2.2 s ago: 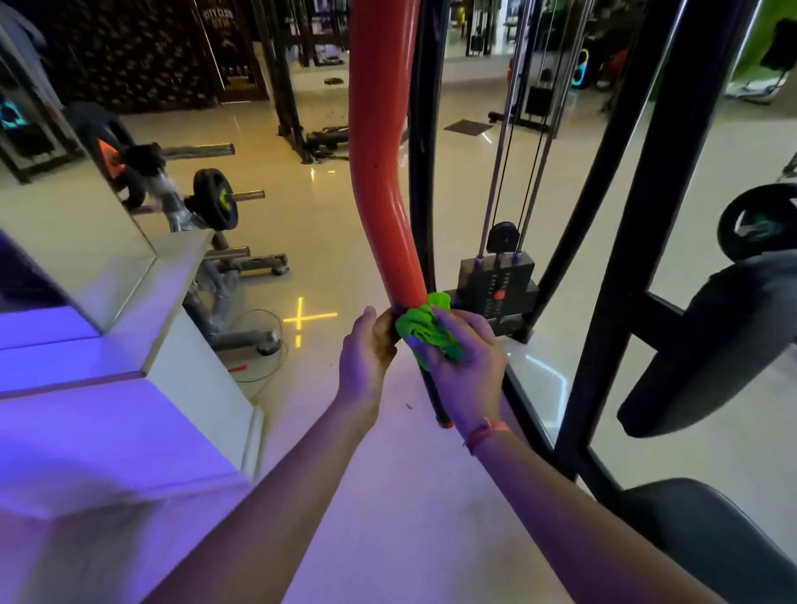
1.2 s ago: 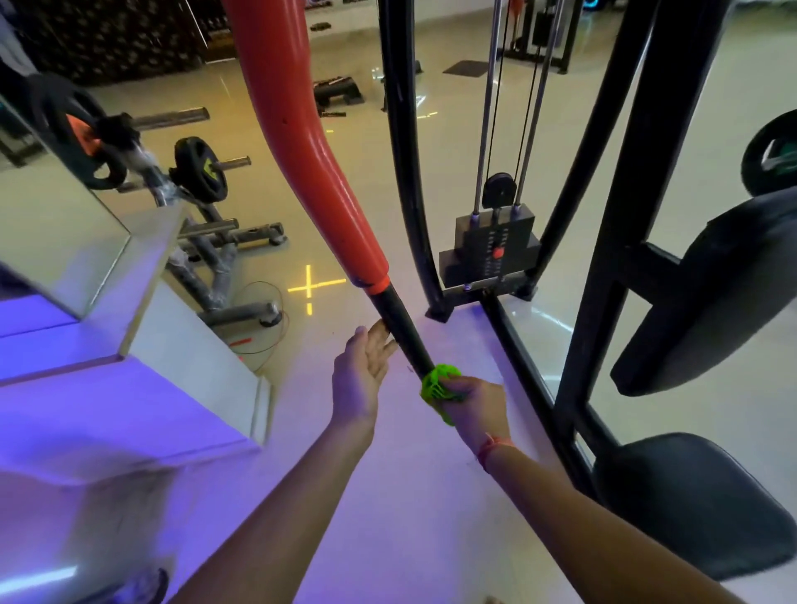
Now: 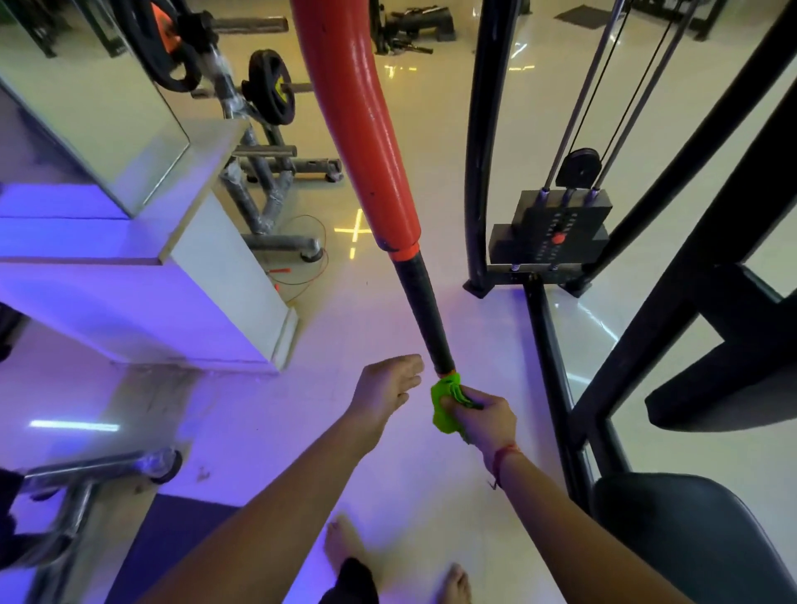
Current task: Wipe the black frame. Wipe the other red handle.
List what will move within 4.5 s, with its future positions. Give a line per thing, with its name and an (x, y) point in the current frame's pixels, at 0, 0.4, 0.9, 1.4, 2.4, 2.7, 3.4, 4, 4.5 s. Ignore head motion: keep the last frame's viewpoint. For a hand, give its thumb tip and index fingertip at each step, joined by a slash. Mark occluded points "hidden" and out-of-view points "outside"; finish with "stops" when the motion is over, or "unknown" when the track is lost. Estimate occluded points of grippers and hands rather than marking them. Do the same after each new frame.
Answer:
green cleaning cloth: (447, 403) (357, 391) (315, 310) (338, 236) (385, 191) (405, 181) (498, 115) outside outside
left hand: (417, 362)/(425, 362) (340, 389)/(355, 361) (301, 322)/(303, 311) (342, 213)/(349, 216) (393, 166)/(405, 158) (401, 165)/(417, 160) (491, 96)/(528, 92) outside outside
right hand: (445, 401)/(447, 391) (364, 377)/(362, 377) (318, 314)/(322, 289) (334, 240)/(365, 229) (410, 174)/(433, 190) (411, 191)/(417, 190) (494, 127)/(527, 112) outside outside

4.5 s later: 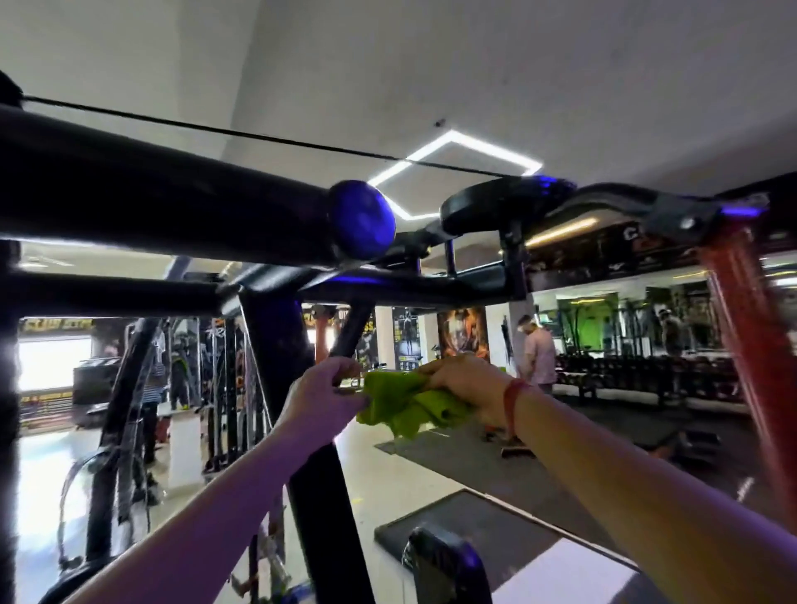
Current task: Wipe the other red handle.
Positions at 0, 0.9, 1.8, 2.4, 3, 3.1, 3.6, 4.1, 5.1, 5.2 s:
green cleaning cloth: (408, 401) (490, 272) (482, 277) (488, 277) (499, 253) (490, 265) (511, 219) (562, 191) (624, 201) (631, 201)
left hand: (374, 402)/(368, 373) (461, 304)/(465, 297) (477, 323)/(465, 291) (483, 304)/(486, 296) (476, 270)/(491, 285) (474, 268)/(492, 279) (494, 234)/(517, 239) (538, 230)/(536, 212) (588, 218)/(584, 202) (595, 216)/(591, 200)
right hand: (420, 386)/(410, 380) (503, 292)/(493, 276) (493, 295)/(475, 282) (498, 293)/(492, 275) (507, 278)/(497, 257) (500, 275)/(494, 272) (526, 228)/(514, 220) (572, 197)/(573, 197) (614, 206)/(631, 190) (621, 201)/(611, 182)

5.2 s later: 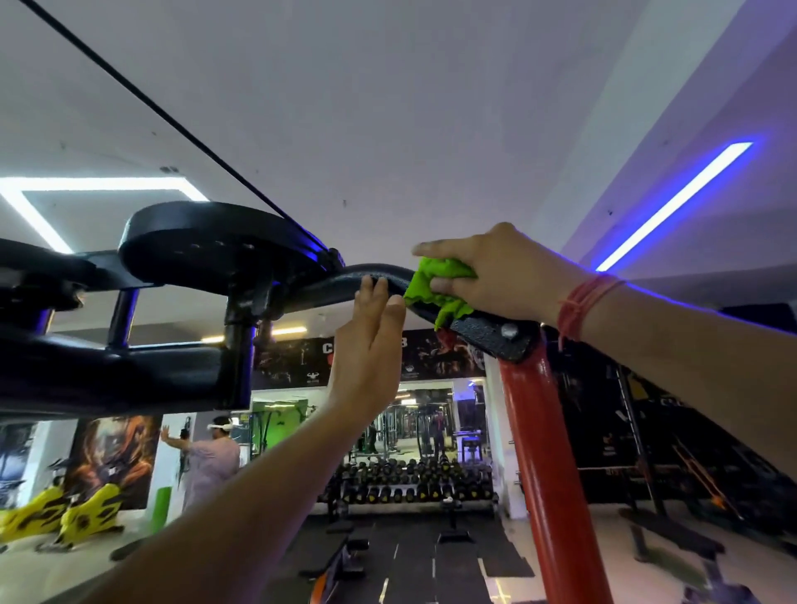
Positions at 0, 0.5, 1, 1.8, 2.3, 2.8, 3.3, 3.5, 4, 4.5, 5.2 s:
green cleaning cloth: (437, 288) (475, 294) (537, 410) outside outside outside outside outside hidden hidden outside
left hand: (396, 296)/(384, 276) (451, 310)/(479, 328) (445, 429)/(513, 445) outside outside outside outside outside outside outside outside
right hand: (430, 284)/(416, 258) (512, 320)/(456, 320) (584, 418)/(532, 399) outside outside outside unknown

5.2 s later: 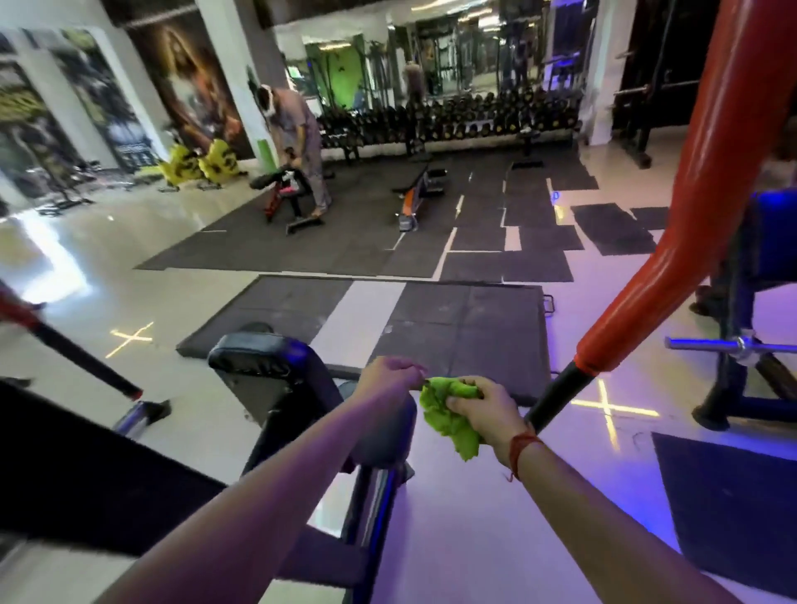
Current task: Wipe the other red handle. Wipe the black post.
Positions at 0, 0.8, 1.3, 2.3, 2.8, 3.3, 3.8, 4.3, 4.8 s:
green cleaning cloth: (450, 413) outside outside outside outside hidden hidden hidden hidden
left hand: (422, 378)/(431, 375) outside outside outside unknown
right hand: (450, 408)/(449, 394) outside outside outside outside unknown

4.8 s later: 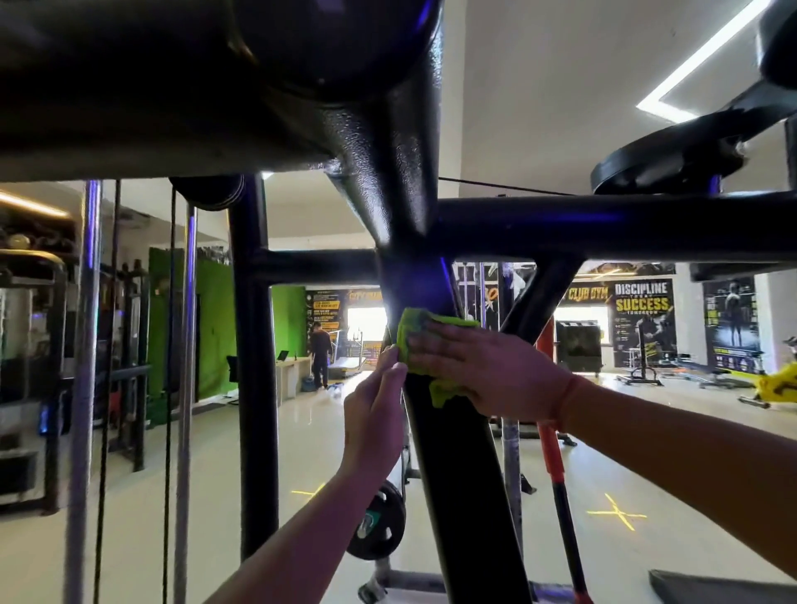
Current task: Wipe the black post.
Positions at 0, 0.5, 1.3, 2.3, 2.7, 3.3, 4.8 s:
green cleaning cloth: (431, 346) (512, 342) (467, 423) (483, 531) (491, 578) outside outside
left hand: (402, 364)/(402, 345) (464, 405)/(443, 364) (436, 428)/(428, 390) (451, 504)/(439, 452) (458, 580)/(458, 522) outside outside
right hand: (445, 380)/(412, 349) (525, 383)/(493, 348) (492, 456)/(453, 429) (486, 592)/(462, 543) outside/(478, 573) outside outside

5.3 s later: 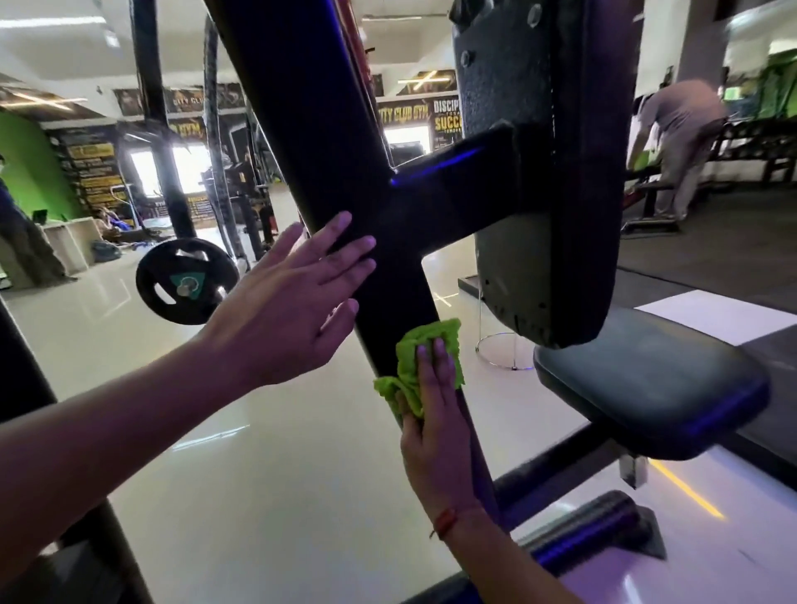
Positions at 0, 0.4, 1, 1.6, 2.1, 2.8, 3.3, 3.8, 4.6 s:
green cleaning cloth: (421, 362) (436, 445) (467, 504) (485, 541) (556, 486) (538, 571) (579, 540) (581, 537) outside
left hand: (354, 302)/(370, 259) (388, 402)/(404, 366) (444, 492)/(442, 450) (481, 519)/(485, 483) (475, 524)/(483, 486) (483, 589)/(487, 552) outside/(549, 558) (558, 601)/(553, 550) outside
right hand: (408, 405)/(420, 346) (415, 465)/(447, 425) (454, 508)/(485, 490) (479, 529)/(493, 523) (544, 488)/(570, 483) (526, 578)/(542, 559) (571, 554)/(578, 529) (581, 562)/(570, 529) outside/(503, 590)

